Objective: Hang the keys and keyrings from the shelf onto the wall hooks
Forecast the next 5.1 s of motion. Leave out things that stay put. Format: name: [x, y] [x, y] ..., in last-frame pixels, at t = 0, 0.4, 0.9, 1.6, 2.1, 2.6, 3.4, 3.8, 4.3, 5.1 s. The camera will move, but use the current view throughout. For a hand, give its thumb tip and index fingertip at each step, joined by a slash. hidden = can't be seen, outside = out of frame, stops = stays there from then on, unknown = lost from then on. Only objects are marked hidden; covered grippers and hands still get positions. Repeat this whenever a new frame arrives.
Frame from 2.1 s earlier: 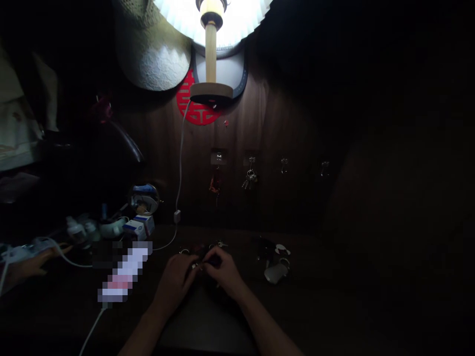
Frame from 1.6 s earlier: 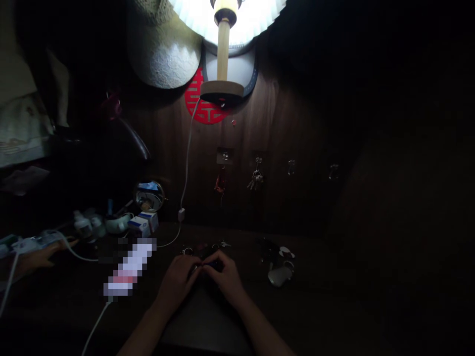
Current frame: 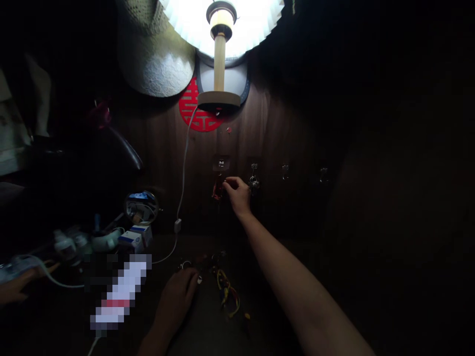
black fob with metal key: [273, 263] [273, 263] [273, 263] [273, 263] [273, 263] [273, 263] [273, 263] [273, 263] [273, 263] [265, 270]
grey fob with keyring and white tags: [298, 277] [298, 277] [298, 277] [298, 277] [298, 277] [298, 277] [298, 277] [298, 277] [303, 298] [320, 305]
left hand: [197, 277]/[200, 277] [196, 276]/[199, 276] [197, 276]/[199, 277] [198, 278]/[200, 283] [199, 281]/[201, 285] [199, 279]/[201, 281] [198, 281]/[201, 285] [199, 283]/[201, 281] [214, 295]/[226, 277] [200, 279]/[199, 268]
right hand: [224, 183]/[225, 181] [220, 179]/[220, 178] [220, 180]/[220, 183] [231, 219]/[223, 212] [236, 223]/[229, 219] [225, 206]/[223, 205] [222, 227]/[222, 225] [254, 268]/[248, 266] [292, 273]/[282, 268] [270, 279]/[264, 268]

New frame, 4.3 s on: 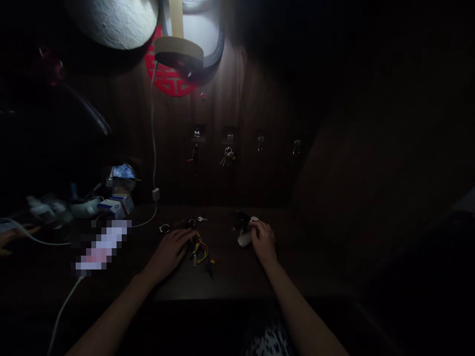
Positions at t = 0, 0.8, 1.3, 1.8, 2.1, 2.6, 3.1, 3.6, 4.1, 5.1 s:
black fob with metal key: [240, 224] [233, 228] [243, 230] [251, 225] [247, 229] [217, 246] [214, 242] [217, 242] [252, 217] [280, 177]
left hand: [185, 246]/[197, 233] [175, 235]/[175, 228] [172, 235]/[172, 227] [170, 232]/[172, 225] [190, 233]/[194, 227] [215, 240]/[216, 241] [209, 234]/[213, 235] [195, 229]/[200, 226] [181, 234]/[185, 232] [181, 234]/[185, 231]
right hand: [255, 229]/[248, 226] [236, 235]/[234, 227] [247, 228]/[241, 231] [259, 221]/[257, 217] [246, 225]/[248, 220] [219, 238]/[219, 236] [214, 241]/[216, 243] [219, 237]/[222, 235] [255, 213]/[256, 207] [279, 171]/[284, 169]

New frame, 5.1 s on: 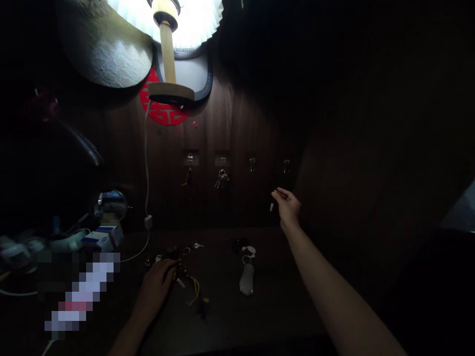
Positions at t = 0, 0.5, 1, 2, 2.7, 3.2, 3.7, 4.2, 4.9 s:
black fob with metal key: [274, 200] [248, 180] [242, 181] [247, 182] stops
black car key fob: [238, 244] [238, 244] [238, 244] [238, 244] [228, 246] [222, 252] [205, 256] [203, 260] [199, 264]
left hand: [174, 268]/[179, 264] [175, 267]/[179, 264] [174, 268]/[179, 263] [175, 268]/[179, 262] [180, 272]/[183, 269] [180, 273]/[184, 270] [180, 273]/[184, 270] [199, 265]/[201, 260] [193, 264]/[199, 260]
right hand: [273, 192]/[277, 189] [251, 172]/[254, 169] [247, 176]/[252, 173] [245, 249]/[241, 240] [240, 256]/[234, 236] [222, 259]/[218, 245] [210, 267]/[201, 261] [208, 263]/[202, 259] [202, 260]/[192, 257]

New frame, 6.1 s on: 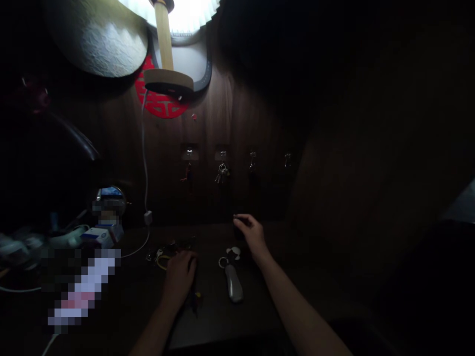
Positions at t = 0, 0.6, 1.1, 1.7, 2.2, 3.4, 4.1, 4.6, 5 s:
black car key fob: [237, 228] [258, 172] [256, 177] [255, 182] [254, 178] stops
grey fob with keyring and white tags: [233, 280] [233, 280] [233, 280] [233, 280] [233, 280] [226, 282] [210, 266] [208, 274] [206, 280]
left hand: [194, 259]/[198, 259] [195, 258]/[200, 258] [195, 259]/[200, 259] [193, 261]/[200, 260] [193, 261]/[199, 259] [203, 269]/[210, 262] [196, 261]/[199, 251] stops
right hand: [235, 219]/[236, 217] [255, 166]/[257, 167] [253, 170]/[253, 170] [251, 187]/[256, 178] [238, 229]/[236, 218] [221, 273]/[217, 267] [203, 267]/[199, 261] [205, 266]/[199, 249] [207, 256]/[202, 260]

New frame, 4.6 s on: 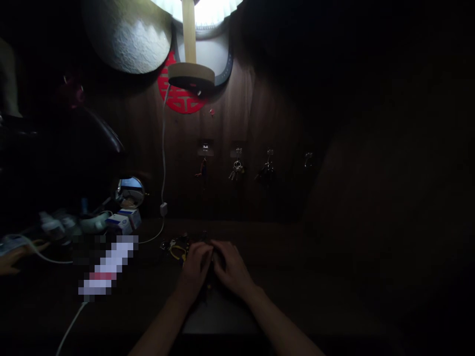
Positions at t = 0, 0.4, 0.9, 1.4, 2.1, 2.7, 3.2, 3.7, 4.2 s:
grey fob with keyring and white tags: [219, 268] [217, 274] [212, 274] [216, 268] [275, 189] [268, 181] stops
left hand: [208, 255]/[213, 250] [208, 254]/[210, 248] [210, 251]/[211, 257] [202, 245]/[208, 247] [209, 247]/[211, 249] [211, 248]/[212, 251] [210, 249]/[213, 251] [209, 249]/[212, 252] [188, 240]/[190, 240]
right hand: [216, 260]/[211, 244] [218, 251]/[214, 255] [220, 245]/[215, 248] [224, 245]/[223, 250] [282, 171]/[279, 176] [273, 162]/[271, 165] [270, 180]/[278, 166] [257, 222]/[254, 210] [243, 248]/[237, 237]

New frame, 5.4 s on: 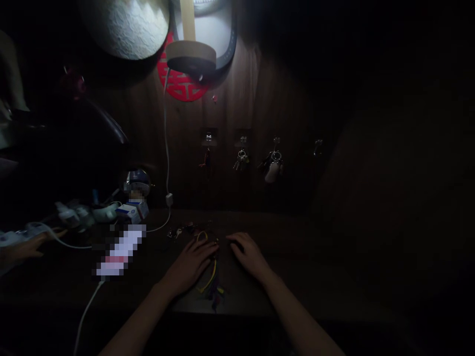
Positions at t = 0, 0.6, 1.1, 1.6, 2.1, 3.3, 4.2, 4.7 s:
yellow cord keychain with charms: [212, 277] [234, 269] [246, 249] [247, 248] [271, 237] [215, 163] [212, 172] [212, 172]
keyring with yellow loop and silver key: [199, 237] [199, 237] [199, 237] [199, 237] [199, 237] [199, 237] [199, 237] [168, 249]
left hand: [209, 261]/[220, 246] [190, 251]/[199, 237] [186, 247]/[190, 236] [188, 246]/[192, 236] [193, 249]/[197, 243] [192, 249]/[200, 249] [189, 247]/[197, 242] [178, 240]/[179, 231]
right hand: [233, 244]/[224, 239] [230, 249]/[227, 247] [248, 244]/[240, 235] [245, 242]/[242, 238] [265, 221]/[263, 218] [216, 147]/[219, 143] [219, 207]/[219, 200] [203, 241]/[198, 228]

